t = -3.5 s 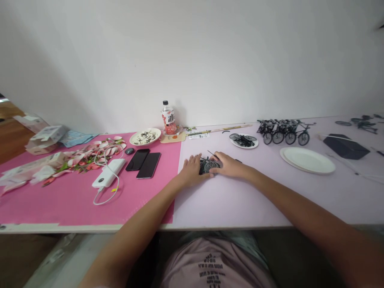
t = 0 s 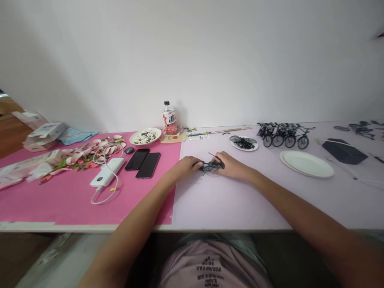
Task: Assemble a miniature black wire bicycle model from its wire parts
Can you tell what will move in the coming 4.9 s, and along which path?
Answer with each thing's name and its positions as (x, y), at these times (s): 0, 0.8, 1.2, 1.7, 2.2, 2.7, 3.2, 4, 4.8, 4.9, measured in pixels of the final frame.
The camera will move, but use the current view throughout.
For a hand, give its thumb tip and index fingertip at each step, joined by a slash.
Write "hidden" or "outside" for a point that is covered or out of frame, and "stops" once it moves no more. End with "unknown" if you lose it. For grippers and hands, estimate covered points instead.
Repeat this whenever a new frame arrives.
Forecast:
small thin screwdriver: (215, 157) (227, 146) (221, 152) (222, 149) (226, 156) hidden hidden hidden hidden hidden
miniature black spoked wheel: hidden (224, 166) (223, 169) (225, 171) (225, 172) (225, 174) (226, 170) (232, 167) stops
left hand: (203, 165)/(203, 164) (198, 166)/(204, 160) (206, 172)/(207, 160) (201, 164)/(202, 162) (189, 164)/(196, 163) (192, 167)/(197, 163) (192, 163)/(197, 160) (205, 167)/(210, 162) (203, 164)/(209, 162) (202, 161)/(208, 158)
right hand: (212, 172)/(216, 165) (219, 152)/(228, 153) (214, 164)/(218, 157) (215, 159)/(219, 159) (223, 156)/(225, 158) (216, 170)/(213, 157) (218, 166)/(213, 158) (226, 157)/(221, 159) (221, 163)/(219, 164) (222, 162)/(219, 163)

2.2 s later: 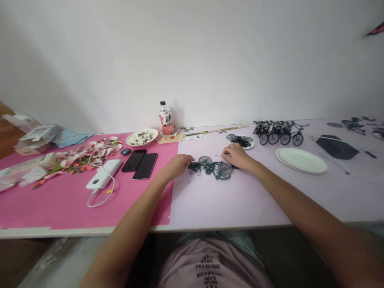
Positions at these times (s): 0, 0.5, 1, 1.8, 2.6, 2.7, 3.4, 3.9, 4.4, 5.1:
miniature black spoked wheel: (205, 162) (205, 162) (205, 162) (205, 160) (203, 157) (203, 155) (198, 151) (197, 154) (202, 158) (202, 158)
miniature black spoked wheel: (223, 170) (223, 173) (223, 168) (229, 166) (231, 167) (231, 167) hidden hidden hidden hidden
left hand: (187, 164)/(194, 163) (190, 167)/(195, 162) (190, 162)/(195, 160) (203, 167)/(208, 162) (201, 163)/(207, 161) (199, 161)/(205, 157) (195, 153)/(194, 147) (196, 155)/(196, 150) (199, 158)/(203, 154) (203, 160)/(207, 158)
right hand: (221, 155)/(223, 157) (213, 169)/(210, 156) (216, 165)/(211, 157) (223, 156)/(219, 158) (218, 162)/(216, 163) (220, 161)/(217, 162) (217, 163)/(218, 166) (214, 159)/(211, 161) (215, 152)/(211, 154) (209, 158)/(205, 158)

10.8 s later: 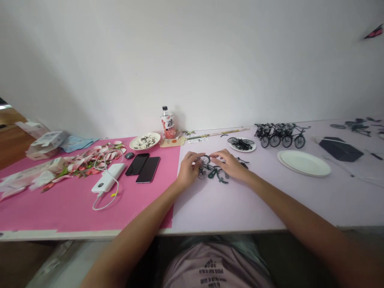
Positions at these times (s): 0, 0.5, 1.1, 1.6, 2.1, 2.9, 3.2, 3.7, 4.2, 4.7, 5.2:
left hand: (200, 160)/(206, 155) (204, 161)/(204, 156) (201, 162)/(205, 156) (206, 162)/(203, 157) (206, 160)/(204, 156) (204, 158)/(198, 154) (204, 159)/(201, 157) (202, 165)/(202, 161) (206, 165)/(205, 163) stops
right hand: (211, 159)/(209, 158) (209, 161)/(212, 167) (208, 165)/(211, 170) (210, 162)/(210, 165) (207, 172)/(203, 155) (216, 161)/(213, 162) (217, 165)/(217, 168) (211, 161)/(210, 160) (210, 161)/(210, 161) (210, 163)/(209, 162) (209, 164)/(208, 163)

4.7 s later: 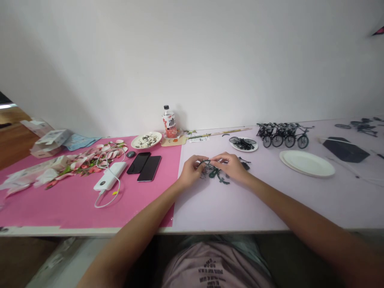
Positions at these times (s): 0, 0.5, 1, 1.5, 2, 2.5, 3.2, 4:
miniature black spoked wheel: (206, 164) (206, 165) (208, 162) (209, 162) (209, 164) (198, 156) stops
left hand: (206, 164)/(208, 161) (205, 164)/(208, 161) (210, 162)/(205, 159) (209, 160)/(204, 157) (209, 161)/(205, 159) (196, 152)/(194, 152) (194, 155)/(193, 153) (195, 156)/(194, 154)
right hand: (211, 162)/(210, 162) (210, 164)/(210, 163) (212, 161)/(211, 154) (208, 172)/(206, 154) (208, 173)/(205, 156) (212, 164)/(209, 165) (211, 169)/(206, 170) (210, 169)/(207, 173)

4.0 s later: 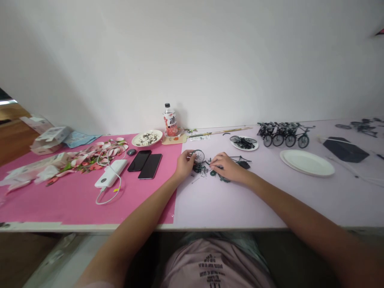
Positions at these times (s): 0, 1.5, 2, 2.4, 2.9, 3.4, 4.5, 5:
miniature black spoked wheel: (199, 157) (206, 159) (207, 158) (206, 158) (206, 159) (205, 159) (206, 162) (206, 163)
left hand: (196, 154)/(195, 152) (204, 157)/(204, 154) (206, 156)/(203, 154) (204, 157)/(203, 154) (202, 156)/(203, 153) (202, 156)/(203, 154) (211, 168)/(209, 155) (211, 169)/(210, 159)
right hand: (210, 168)/(208, 171) (216, 157)/(214, 153) (214, 157)/(215, 153) (213, 158)/(214, 154) (212, 160)/(213, 156) (212, 162)/(212, 158) (210, 164)/(210, 163) (209, 165)/(211, 164)

